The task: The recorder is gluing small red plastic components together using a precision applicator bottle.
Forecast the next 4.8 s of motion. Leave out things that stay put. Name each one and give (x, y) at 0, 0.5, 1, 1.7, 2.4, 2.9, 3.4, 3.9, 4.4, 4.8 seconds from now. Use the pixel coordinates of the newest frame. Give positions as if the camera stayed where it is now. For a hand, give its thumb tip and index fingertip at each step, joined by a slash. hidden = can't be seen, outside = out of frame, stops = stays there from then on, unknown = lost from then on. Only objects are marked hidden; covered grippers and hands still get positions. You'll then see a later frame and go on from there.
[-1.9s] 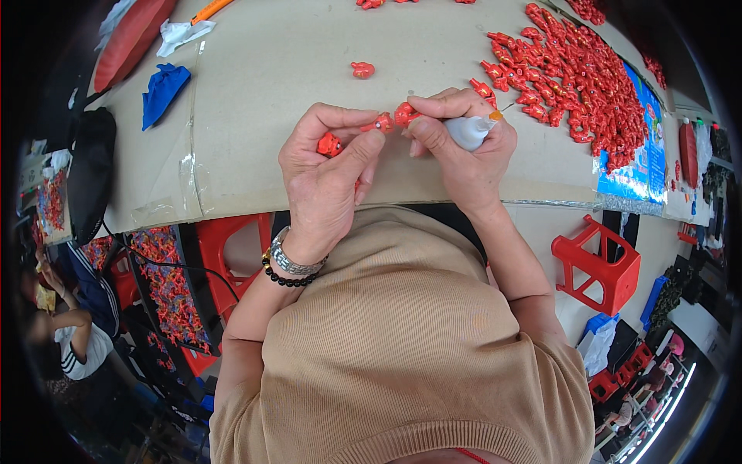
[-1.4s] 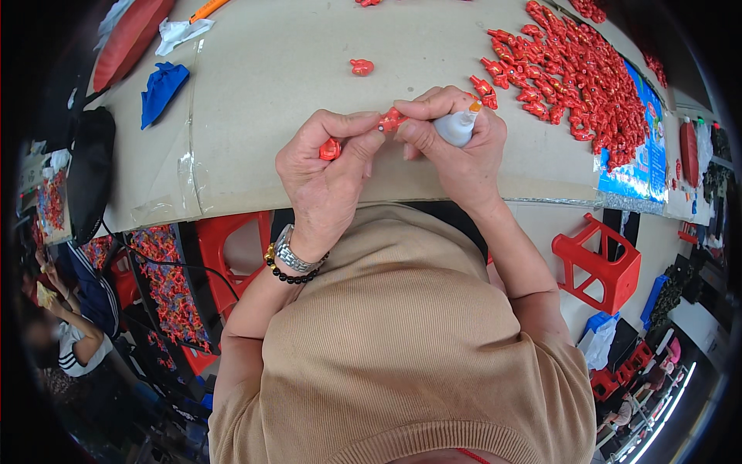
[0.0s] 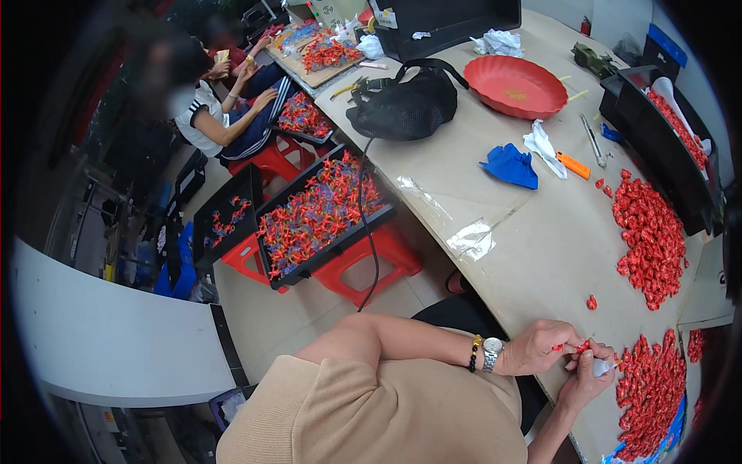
glue applicator bottle with needle tip: (603, 368) (602, 367) (601, 367) (599, 366) (595, 361) (592, 361) (605, 388) (597, 383) (600, 377) (599, 384)
small red plastic figure top: (582, 347) (582, 346) (581, 347) (577, 343) (576, 337) (573, 338) (606, 348) hidden hidden hidden
rounded red plastic figure body: (588, 345) (588, 344) (586, 344) (582, 343) (577, 341) (575, 342) (605, 359) hidden hidden hidden
small red plastic figure top: hidden hidden hidden hidden hidden hidden hidden (558, 336) (559, 329) (576, 334)
handful of red plastic parts: (558, 348) (557, 348) (557, 347) (551, 339) (557, 323) (555, 326) (540, 339) (534, 346) (529, 342) (543, 350)
left hand: (566, 343)/(575, 342) (571, 347)/(574, 343) (570, 347)/(575, 342) (572, 340)/(576, 334) (577, 327)/(574, 333) (575, 332)/(571, 334) (566, 314)/(573, 318) (563, 323)/(563, 340) (559, 323)/(571, 328) (572, 326)/(578, 332)
right hand: (588, 347)/(590, 349) (587, 346)/(590, 347) (588, 347)/(590, 348) (582, 346)/(586, 341) (579, 340)/(580, 343) (578, 342)/(578, 346) (606, 364)/(606, 369) (599, 388)/(604, 391) (583, 389)/(610, 376) (584, 386)/(608, 379)

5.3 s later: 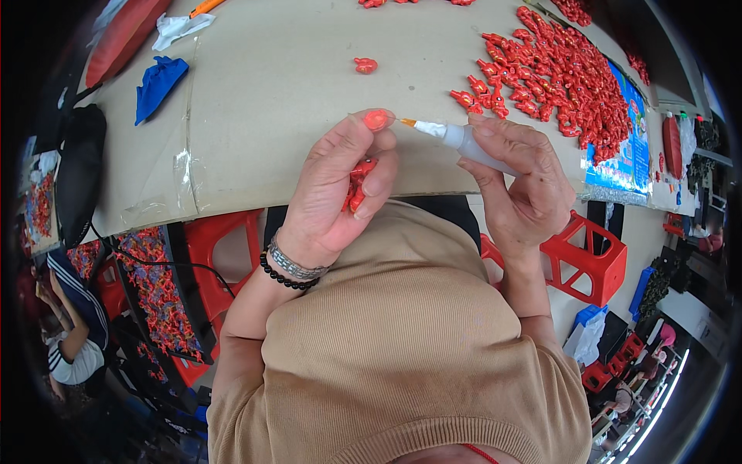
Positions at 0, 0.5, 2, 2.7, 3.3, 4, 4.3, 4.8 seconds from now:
left hand: (352, 117)/(389, 116) (353, 118)/(388, 128) (359, 119)/(393, 132) (361, 119)/(389, 122) (370, 127)/(383, 120) (367, 128)/(372, 114) (366, 127)/(371, 112) (356, 120)/(383, 117)

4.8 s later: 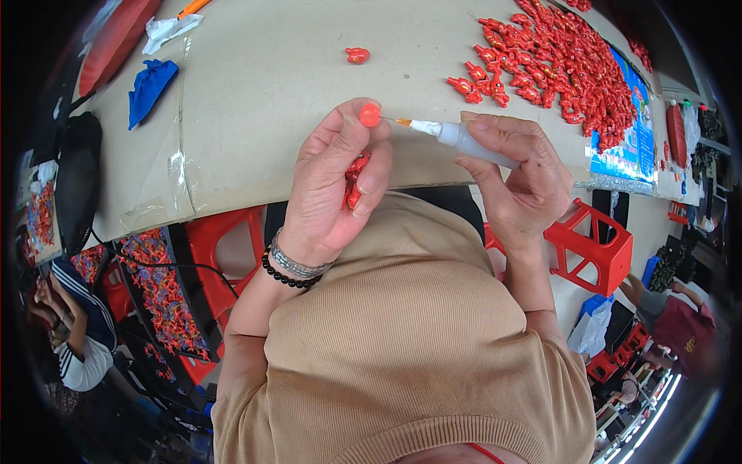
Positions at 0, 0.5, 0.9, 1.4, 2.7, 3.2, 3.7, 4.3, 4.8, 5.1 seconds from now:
glue applicator bottle with needle tip: (467, 138) (469, 136) (468, 133) (458, 135) (418, 42) (457, 88) (479, 89) (463, 120) (445, 136) (420, 136)
rounded red plastic figure body: (358, 56) (358, 56) (358, 56) (358, 56) hidden (411, 93) (408, 93) (396, 112) (395, 118) (393, 123)
left hand: (347, 113)/(376, 108) (341, 109)/(381, 113) (338, 109)/(381, 119) (343, 111)/(384, 124) (322, 111)/(368, 111) (334, 103)/(365, 107) (348, 108)/(373, 103) (367, 121)/(371, 121) (365, 125)/(362, 129) (367, 120)/(358, 130)
right hand: (467, 152)/(478, 130) (469, 150)/(483, 126) (462, 148)/(479, 122) (460, 150)/(470, 127) (393, 64)/(394, 50) (423, 74)/(411, 77) (415, 95)/(411, 77) (407, 118)/(411, 101) (396, 130)/(404, 126) (390, 131)/(407, 125)

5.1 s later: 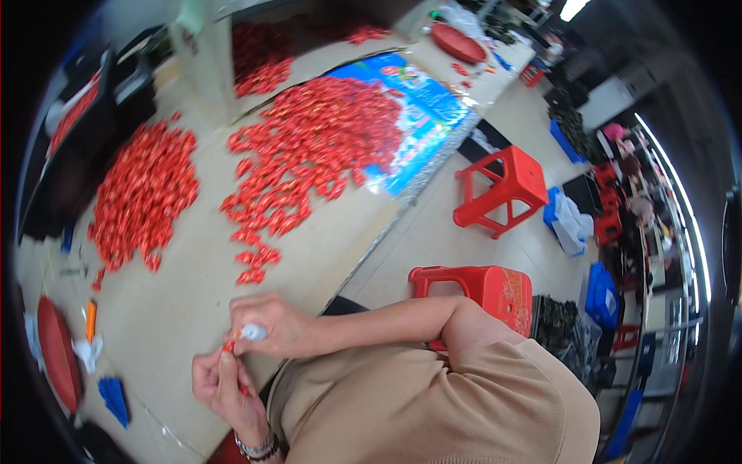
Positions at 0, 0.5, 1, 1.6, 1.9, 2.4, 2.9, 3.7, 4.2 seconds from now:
glue applicator bottle with needle tip: (252, 333) (244, 327) (243, 329) (247, 322) (256, 327) (270, 312) (268, 318) (309, 228) (283, 258)
handful of red plastic parts: (245, 390) (240, 385) (239, 385) (239, 381) (243, 388) (227, 367) (228, 370) (234, 384) (230, 382)
left hand: (221, 351)/(224, 359) (214, 345)/(222, 355) (213, 346)/(220, 356) (211, 343)/(220, 347) (211, 349)/(215, 345) (230, 344)/(223, 333) (232, 344)/(223, 333) (208, 346)/(211, 329) (188, 347)/(198, 332)
right hand: (235, 348)/(240, 335) (232, 346)/(237, 329) (232, 348)/(237, 331) (228, 339)/(234, 326) (232, 342)/(229, 329) (243, 334)/(238, 324) (242, 339)/(238, 328) (290, 235)/(289, 224) (281, 279)/(258, 250)

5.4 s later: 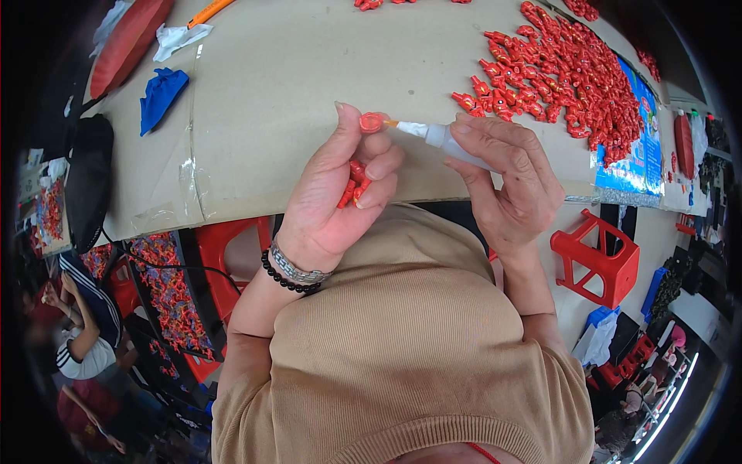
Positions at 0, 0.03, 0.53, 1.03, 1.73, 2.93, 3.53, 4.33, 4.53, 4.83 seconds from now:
glue applicator bottle with needle tip: (454, 140) (455, 140) (455, 140) (464, 143) (469, 144) (466, 147) (473, 147) (463, 148) (462, 149) (453, 150)
handful of red plastic parts: (354, 184) (354, 184) (354, 186) (355, 185) (360, 186) (357, 188) (357, 187) (362, 191) (365, 190) (368, 192)
left hand: (333, 103)/(378, 121) (334, 103)/(380, 121) (336, 105)/(379, 122) (338, 104)/(379, 121) (348, 109)/(379, 112) (356, 117)/(363, 109) (338, 110)/(373, 118) (323, 106)/(375, 138) stops
right hand: (458, 154)/(464, 126) (458, 154)/(464, 126) (457, 154)/(465, 128) (467, 154)/(474, 130) (469, 155)/(478, 133) (468, 159)/(476, 135) (473, 157)/(486, 134) (455, 164)/(471, 136) stops

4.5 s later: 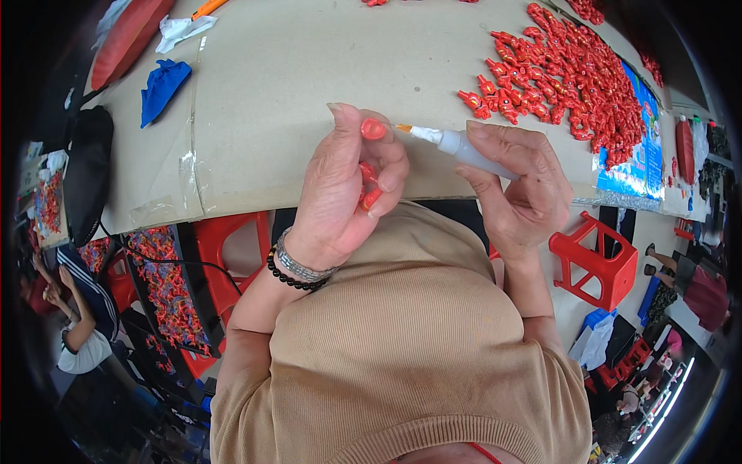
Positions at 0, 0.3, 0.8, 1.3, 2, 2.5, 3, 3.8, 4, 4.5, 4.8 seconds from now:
glue applicator bottle with needle tip: (467, 147) (458, 148) (502, 120) (458, 136) (451, 142) (458, 148) (451, 149) outside outside outside (609, 35)
small red plastic figure top: (373, 129) (376, 132) (375, 128) (360, 121) (366, 127) (355, 116) (355, 114) (355, 109) (353, 110) (352, 102) (346, 117)
handful of red plastic parts: (369, 186) (371, 187) (369, 186) (359, 183) (363, 185) (356, 181) (355, 180) (347, 176) (344, 178) (336, 173) (331, 186)
small cluster of red plastic bodies: hidden hidden hidden hidden hidden hidden hidden hidden outside (398, 26) (398, 26)
left hand: (328, 100)/(382, 135) (329, 102)/(384, 137) (329, 102)/(379, 137) (314, 98)/(369, 129) (321, 102)/(375, 132) (309, 99)/(370, 119) (308, 101)/(370, 115) (317, 102)/(355, 108) (319, 104)/(355, 108) (330, 103)/(353, 103) (322, 114)/(345, 113)
right hand: (461, 161)/(476, 134) (463, 162)/(471, 135) (480, 133)/(505, 92) (448, 153)/(464, 122) (455, 156)/(461, 130) (456, 163)/(466, 137) (445, 164)/(459, 135) outside (410, 2)/outside outside (592, 18)/(593, 22)

